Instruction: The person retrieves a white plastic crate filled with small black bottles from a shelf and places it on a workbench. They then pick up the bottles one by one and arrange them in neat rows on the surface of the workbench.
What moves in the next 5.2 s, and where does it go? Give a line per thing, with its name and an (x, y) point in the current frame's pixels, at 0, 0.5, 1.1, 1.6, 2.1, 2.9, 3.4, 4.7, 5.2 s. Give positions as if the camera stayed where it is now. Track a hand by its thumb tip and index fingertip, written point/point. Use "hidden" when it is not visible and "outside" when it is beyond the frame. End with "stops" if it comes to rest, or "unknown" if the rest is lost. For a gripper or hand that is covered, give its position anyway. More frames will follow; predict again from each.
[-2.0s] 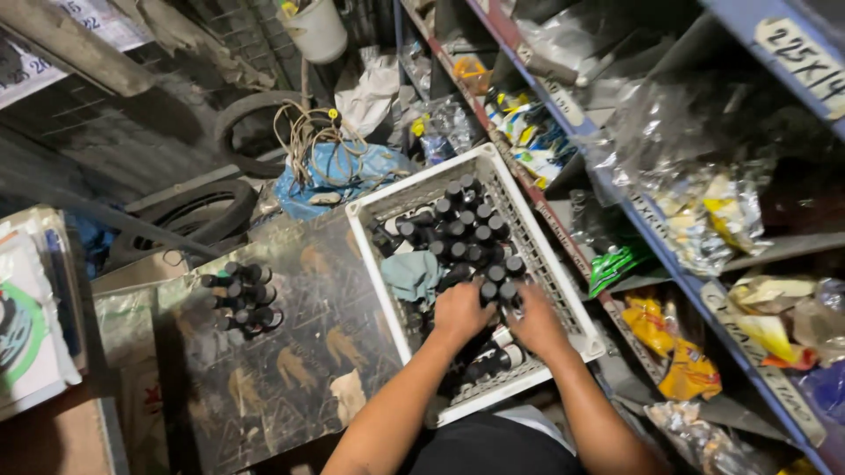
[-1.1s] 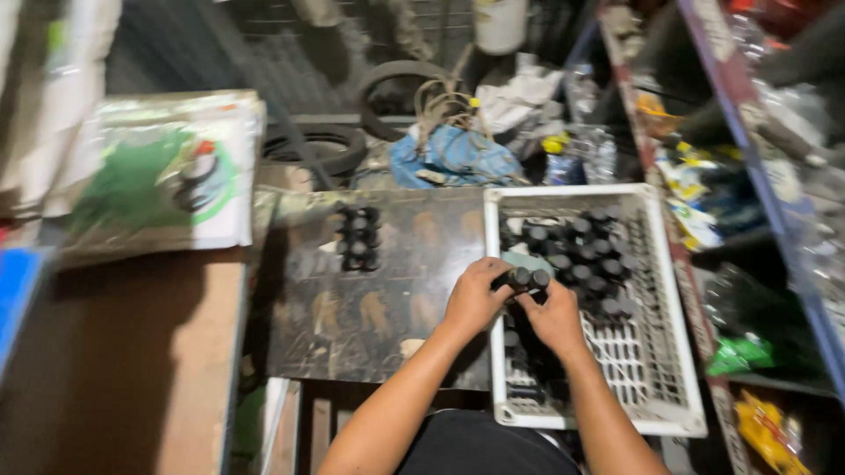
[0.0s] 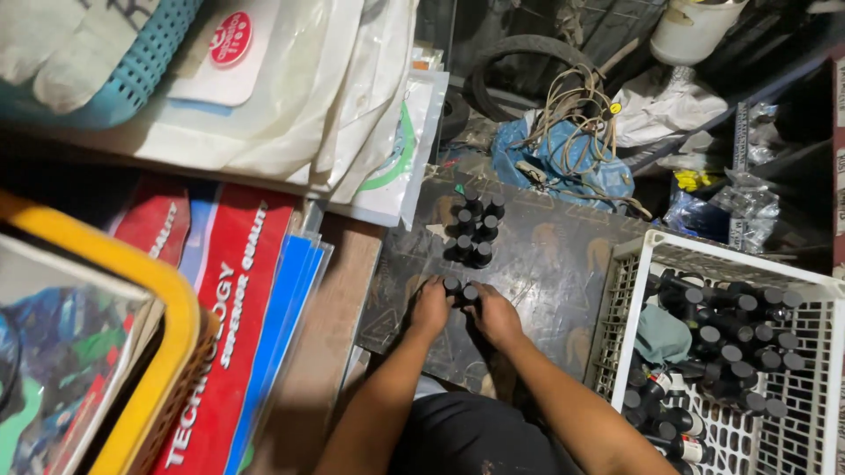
small black bottle: (450, 289) (450, 263) (462, 268) stops
small black bottle: (470, 296) (469, 273) (482, 277) stops
small black bottle: hidden hidden hidden (725, 397) (719, 412) (499, 344) (450, 335) (454, 291) (454, 291)
small black bottle: hidden hidden hidden (825, 436) (759, 433) (529, 358) (470, 347) (474, 302) (474, 302)
left hand: (455, 299)/(446, 280) (454, 273)/(445, 260) (518, 315)/(510, 302) (729, 414)/(730, 379) (715, 421)/(727, 400) (511, 343)/(499, 321) (458, 338)/(451, 316) (460, 319)/(448, 327) (651, 417)/(654, 401)
right hand: (468, 310)/(472, 285) (471, 291)/(479, 269) (533, 313)/(529, 300) (763, 412)/(792, 394) (719, 410)/(720, 393) (518, 355)/(517, 336) (469, 348)/(470, 326) (486, 327)/(492, 306) (672, 400)/(671, 385)

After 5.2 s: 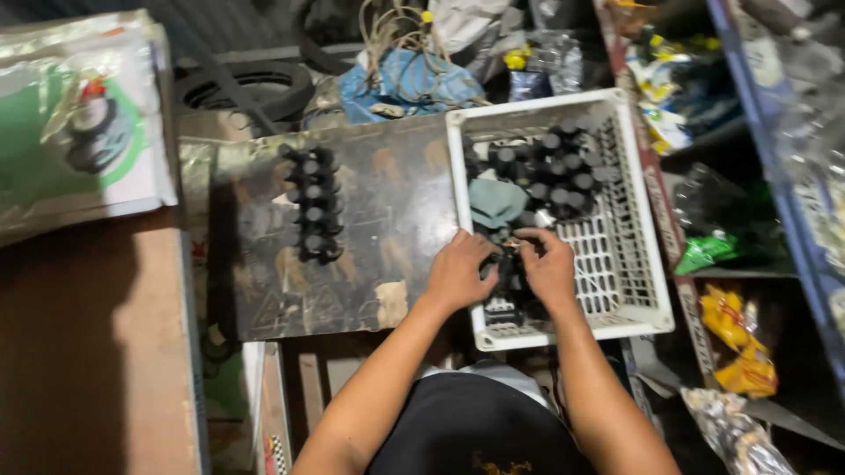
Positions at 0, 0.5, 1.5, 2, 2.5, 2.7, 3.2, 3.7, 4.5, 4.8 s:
small black bottle: hidden (514, 261) (356, 277) (318, 291) (310, 271) (306, 267) (302, 266) stops
small black bottle: hidden (530, 261) (375, 266) (333, 290) (336, 268) (337, 265) (331, 262) (320, 262) stops
left hand: (495, 269)/(493, 254) (504, 291)/(517, 267) (366, 287)/(358, 264) (340, 294)/(330, 278) (331, 274)/(327, 267) (324, 269)/(322, 263) (321, 271)/(318, 266) (364, 281)/(367, 279) (499, 273)/(504, 266) (508, 282)/(510, 264)
right hand: (525, 248)/(518, 236) (533, 279)/(525, 262) (382, 273)/(377, 259) (341, 296)/(343, 276) (345, 278)/(350, 258) (344, 275)/(353, 255) (340, 276)/(350, 255) (357, 275)/(365, 267) (566, 287)/(549, 270) (555, 286)/(546, 270)

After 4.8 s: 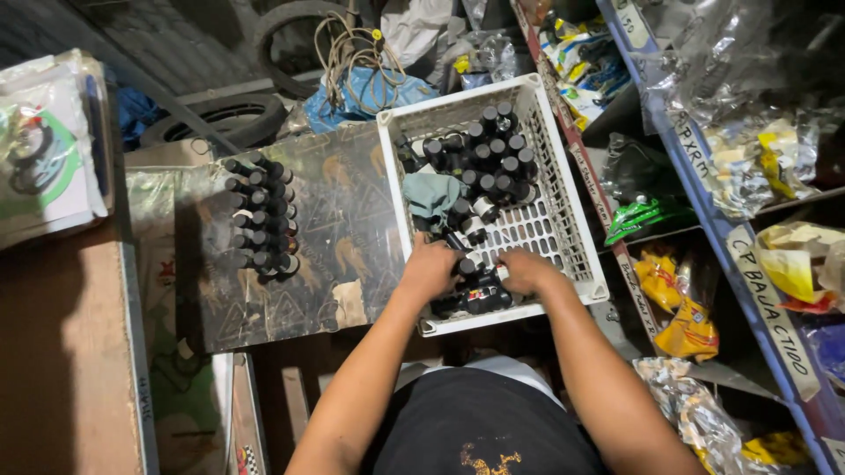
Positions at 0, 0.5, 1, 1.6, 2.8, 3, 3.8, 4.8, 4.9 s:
small black bottle: (463, 268) (384, 234) (263, 288) (264, 304) (253, 291) stops
small black bottle: (496, 274) (478, 240) (323, 273) (299, 290) hidden hidden hidden hidden hidden
small black bottle: hidden hidden hidden hidden hidden hidden (453, 262) (267, 157) (254, 150)
small black bottle: hidden hidden hidden hidden hidden hidden (474, 262) (295, 136) (273, 129)
left hand: (456, 281)/(457, 263) (416, 236)/(404, 220) (295, 289)/(291, 270) (297, 309)/(289, 309) (350, 275)/(343, 285) (400, 244)/(397, 241) (452, 276)/(451, 272) (282, 164)/(265, 159) (265, 155)/(254, 145)
right hand: (505, 282)/(498, 268) (487, 255)/(482, 229) (326, 302)/(323, 271) (304, 300)/(308, 275) (349, 262)/(347, 256) (409, 243)/(406, 236) (474, 272)/(465, 249) (316, 165)/(325, 143) (290, 164)/(297, 133)

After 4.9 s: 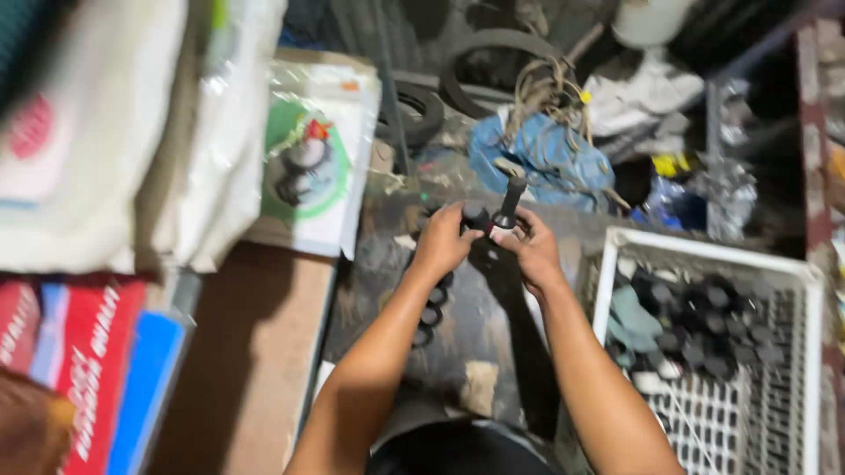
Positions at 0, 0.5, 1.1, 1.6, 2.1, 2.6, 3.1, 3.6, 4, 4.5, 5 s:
small black bottle: (471, 219) (428, 172) (432, 192) (439, 195) (448, 198) stops
small black bottle: (507, 212) (470, 172) (454, 192) (471, 202) stops
small black bottle: hidden hidden hidden hidden hidden (614, 412) (605, 398) (653, 430) (437, 389) (402, 366) (392, 362)
small black bottle: hidden hidden hidden hidden hidden (625, 427) (620, 450) (700, 427) (506, 385) (429, 368) (415, 362)
left hand: (485, 234)/(473, 213) (438, 175)/(435, 163) (441, 192)/(441, 184) (491, 183)/(486, 171) (643, 349)/(645, 341) (594, 399)/(609, 386) (591, 391)/(596, 390) (640, 423)/(635, 384) (457, 384)/(443, 375) (418, 372)/(402, 360) (396, 364)/(385, 350)
right hand: (492, 242)/(510, 209) (466, 194)/(472, 169) (470, 211)/(459, 189) (504, 225)/(508, 199) (617, 337)/(614, 319) (628, 431)/(614, 403) (633, 441)/(613, 424) (646, 405)/(654, 380) (483, 393)/(495, 359) (432, 375)/(437, 349) (440, 370)/(443, 350)

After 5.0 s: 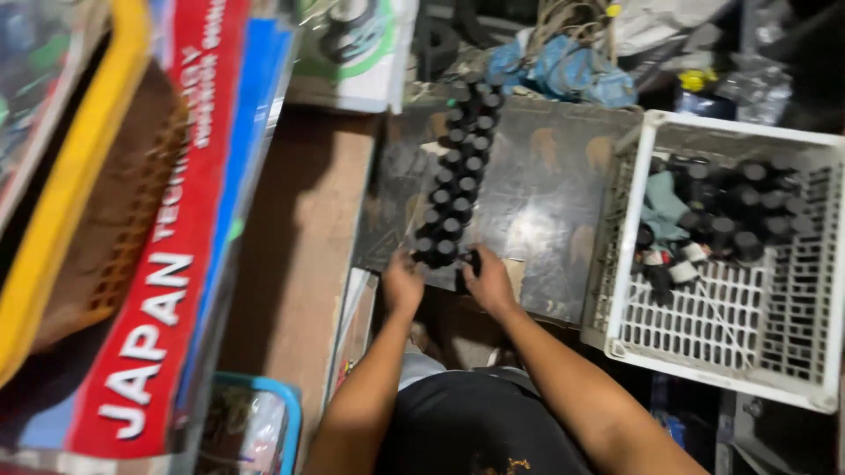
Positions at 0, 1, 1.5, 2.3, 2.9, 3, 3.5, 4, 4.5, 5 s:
small black bottle: hidden (626, 238) (642, 250) (562, 254) (421, 273) (418, 276) (418, 272) (422, 267) (415, 270) (415, 270)
small black bottle: hidden (651, 261) (657, 271) (635, 256) (466, 269) (456, 276) (443, 280) (446, 271) (434, 268) (434, 268)
left hand: (421, 266)/(409, 254) (623, 266)/(612, 254) (637, 267)/(646, 250) (567, 241)/(541, 224) (441, 269)/(423, 261) (439, 272)/(420, 261) (427, 275)/(421, 256) (427, 276)/(425, 260) (421, 287)/(410, 281) (554, 285)/(531, 292)
right hand: (464, 266)/(467, 247) (624, 274)/(640, 245) (629, 279)/(635, 263) (636, 236)/(619, 196) (471, 283)/(462, 245) (457, 297)/(442, 257) (451, 287)/(452, 259) (448, 281)/(468, 267) (458, 286)/(464, 272) (572, 243)/(566, 242)

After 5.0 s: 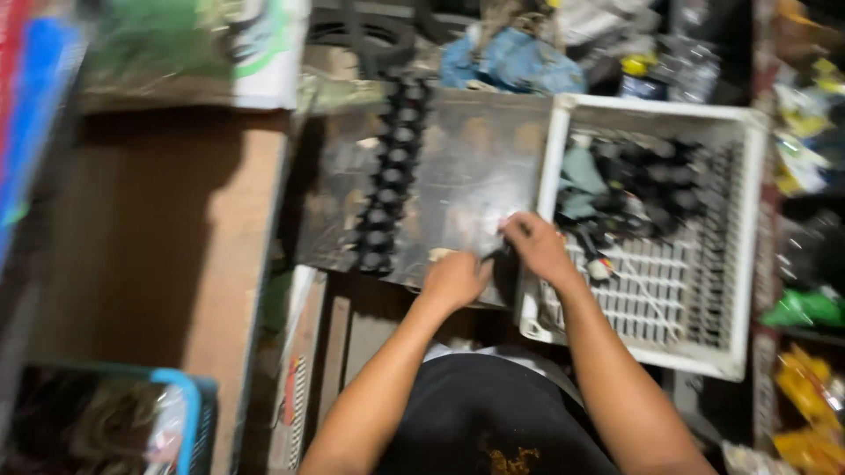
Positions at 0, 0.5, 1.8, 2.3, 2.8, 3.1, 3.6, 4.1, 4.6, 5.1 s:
small black bottle: hidden (606, 212) (456, 140) (443, 107) (433, 92) (449, 89) stops
small black bottle: (594, 257) (590, 263) (499, 153) (459, 110) (450, 93) (467, 90) stops
small black bottle: hidden hidden (603, 215) (603, 215) (603, 215) (603, 215) (603, 213) (603, 210) (546, 164) (494, 151)
small black bottle: hidden hidden (607, 200) (607, 200) (607, 200) (607, 200) (607, 200) (614, 236) (595, 174) (543, 139)
left hand: (487, 268)/(470, 278) (596, 241)/(594, 212) (472, 158)/(466, 137) (451, 125)/(452, 113) (448, 121)/(427, 97) (451, 132)/(430, 108) (572, 183)/(574, 177) (591, 215)/(590, 193) (567, 158)/(555, 143) (500, 129)/(490, 126)
right hand: (503, 227)/(502, 228) (567, 285)/(580, 267) (480, 174)/(496, 159) (457, 131)/(462, 117) (447, 114)/(453, 99) (462, 123)/(475, 104) (611, 198)/(607, 183) (613, 259)/(619, 250) (599, 166)/(594, 158) (531, 148)/(545, 142)

